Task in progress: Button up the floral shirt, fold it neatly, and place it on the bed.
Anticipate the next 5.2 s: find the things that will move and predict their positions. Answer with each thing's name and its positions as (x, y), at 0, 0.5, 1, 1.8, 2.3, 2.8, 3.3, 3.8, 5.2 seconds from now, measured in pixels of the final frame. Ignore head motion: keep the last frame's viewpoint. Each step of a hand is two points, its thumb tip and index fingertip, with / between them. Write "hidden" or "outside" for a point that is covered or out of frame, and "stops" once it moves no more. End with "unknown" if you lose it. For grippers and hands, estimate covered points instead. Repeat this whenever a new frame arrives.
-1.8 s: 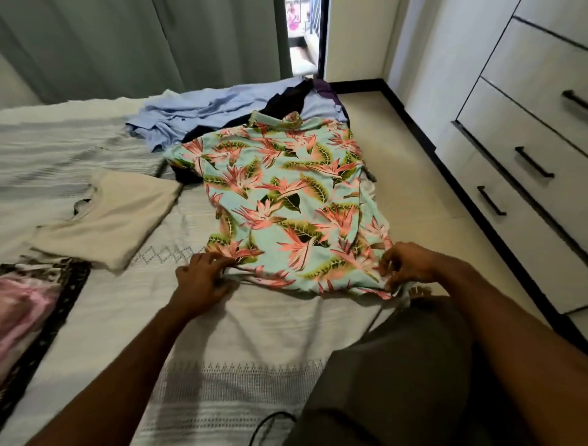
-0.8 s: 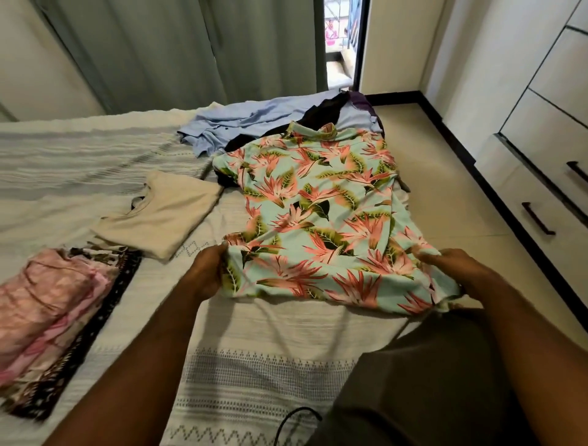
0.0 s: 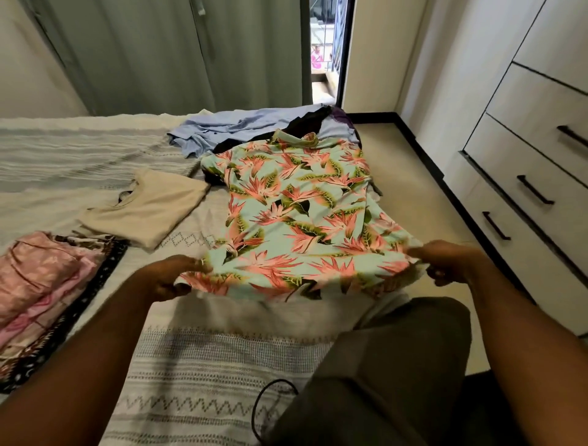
floral shirt: (299, 210) (299, 223) (301, 215) (309, 214) (306, 206) (302, 193) (304, 197) (293, 199) (281, 209)
left hand: (209, 274)/(209, 273) (291, 298)/(287, 287) (300, 245)/(297, 235) (345, 189)/(342, 160) (342, 187)/(341, 160) (319, 141)/(324, 155) (307, 161)/(302, 152) (341, 186)/(330, 194) (330, 208)/(320, 218)
right hand: (405, 253)/(416, 265) (358, 279)/(353, 273) (351, 237)/(350, 235) (368, 173)/(364, 192) (389, 158)/(386, 158) (312, 149)/(316, 143) (349, 208)/(355, 209) (357, 233)/(368, 235) (318, 272)/(315, 250)

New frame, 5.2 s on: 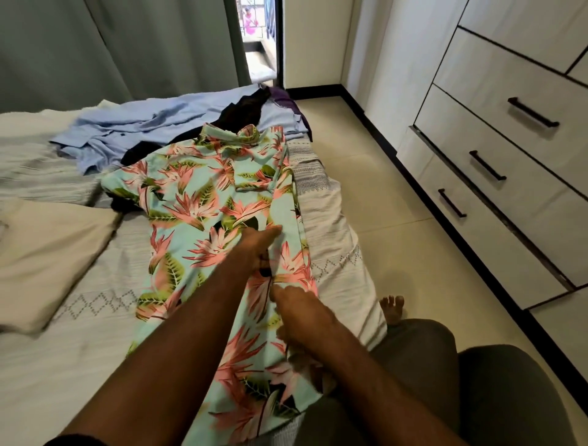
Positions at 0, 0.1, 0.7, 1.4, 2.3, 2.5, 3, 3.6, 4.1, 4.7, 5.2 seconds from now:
floral shirt: (221, 244) (220, 243) (217, 242) (230, 223) (252, 219) (250, 236) (251, 254) (261, 266) (254, 228) (254, 216) (253, 216)
left hand: (284, 230)/(273, 241) (291, 248)/(276, 249) (184, 241)/(164, 247) (137, 242)/(146, 250) (249, 245)/(239, 231) (248, 268)/(233, 259) (240, 338)/(234, 307) (191, 356)/(247, 329) (228, 300)/(242, 294) (244, 265)/(236, 279) (218, 277)/(212, 283)
right hand: (279, 327)/(272, 295) (270, 342)/(269, 314) (258, 240)/(256, 234) (121, 204)/(105, 164) (244, 174)/(268, 175) (242, 212)/(256, 180) (256, 271)/(245, 261) (334, 326)/(295, 306) (292, 279)/(285, 285) (296, 250)/(292, 251) (292, 251)/(310, 246)

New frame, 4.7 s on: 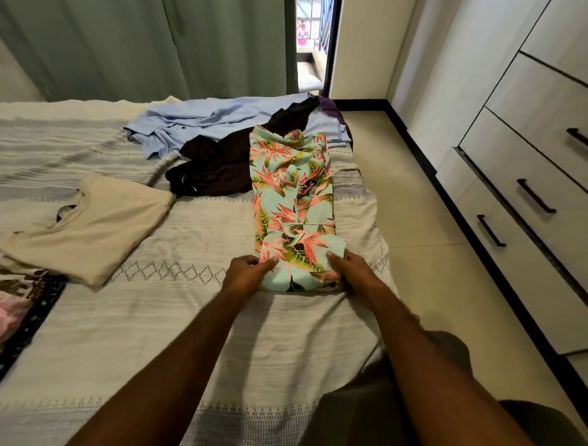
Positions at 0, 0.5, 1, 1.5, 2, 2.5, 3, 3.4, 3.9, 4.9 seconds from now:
floral shirt: (294, 213) (292, 212) (293, 215) (299, 233) (308, 292) (310, 242) (306, 241) (301, 219) (299, 226) (203, 306)
left hand: (280, 256)/(270, 269) (254, 265)/(247, 269) (276, 298)/(270, 271) (259, 290)/(265, 297) (262, 282)/(273, 286) (268, 199)/(272, 200) (264, 208)/(274, 198) (260, 182)/(257, 168) (279, 201)/(263, 204) (143, 285)/(138, 273)
right hand: (329, 250)/(324, 252) (324, 251)/(342, 250) (315, 283)/(310, 253) (330, 288)/(323, 290) (339, 314)/(326, 301) (330, 214)/(329, 206) (311, 217)/(309, 204) (322, 192)/(322, 174) (307, 209)/(314, 212) (192, 370)/(173, 355)

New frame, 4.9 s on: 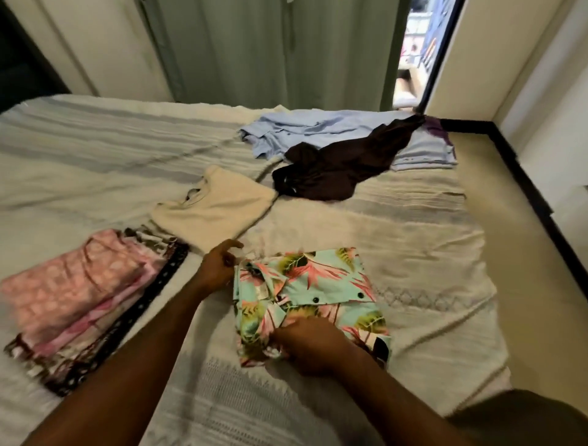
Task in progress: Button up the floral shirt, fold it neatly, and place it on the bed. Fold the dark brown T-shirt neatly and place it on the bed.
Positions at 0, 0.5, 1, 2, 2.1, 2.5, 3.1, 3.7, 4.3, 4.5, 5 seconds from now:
floral shirt: (308, 302) (306, 326) (305, 322) (218, 203) (222, 198) (230, 209) stops
dark brown T-shirt: (345, 164) (345, 164) (345, 164) (345, 164) (345, 164) (339, 164) (351, 200) (382, 144) (439, 133) (442, 159) (441, 190)
left hand: (247, 270)/(244, 258) (266, 283)/(251, 305) (278, 312)/(254, 270) (222, 198)/(200, 173) (247, 195)/(231, 172) (311, 206)/(299, 204) (324, 191)/(329, 184) outside outside outside outside
right hand: (282, 358)/(267, 339) (345, 281)/(368, 293) (341, 300)/(337, 260) (270, 211)/(268, 195) (301, 210)/(296, 203) (327, 213)/(334, 205) (324, 252)/(329, 259) outside outside outside outside

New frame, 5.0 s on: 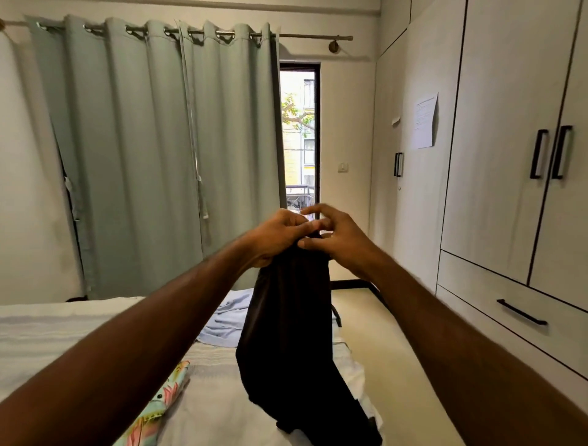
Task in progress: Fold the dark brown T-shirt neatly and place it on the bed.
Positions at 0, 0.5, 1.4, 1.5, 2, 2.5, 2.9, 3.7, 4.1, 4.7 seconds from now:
dark brown T-shirt: (292, 345) (319, 343) (324, 339) (319, 336) (293, 321) (282, 317) (302, 312) (288, 297) (268, 276) (229, 259)
left hand: (317, 226)/(319, 241) (298, 262)/(307, 250) (270, 249)/(272, 258) (267, 238)/(271, 255) (257, 213)/(253, 218) (233, 206)/(231, 210) (246, 200)/(242, 207) (216, 175)/(220, 161) (198, 142)/(138, 63) (125, 99)/outside
right hand: (300, 241)/(299, 212) (341, 242)/(341, 244) (360, 257)/(360, 263) (374, 258)/(360, 264) (361, 226)/(348, 226) (350, 228)/(336, 229) (349, 236)/(357, 234) (362, 170)/(355, 169) (336, 130)/(338, 91) (323, 89)/(323, 14)

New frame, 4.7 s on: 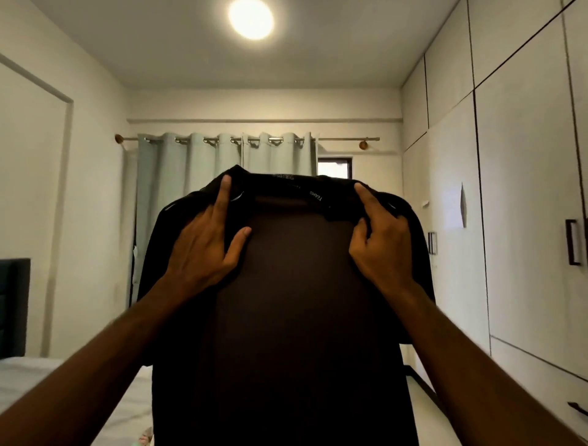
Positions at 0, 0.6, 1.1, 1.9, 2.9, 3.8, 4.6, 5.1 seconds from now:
dark brown T-shirt: (285, 331) outside outside outside outside outside outside outside
left hand: (247, 226)/(221, 173) outside/(255, 413) outside/(270, 428) outside outside/(282, 439) outside outside outside
right hand: (363, 219)/(362, 180) outside/(345, 421) outside/(330, 429) outside outside/(330, 436) outside outside outside

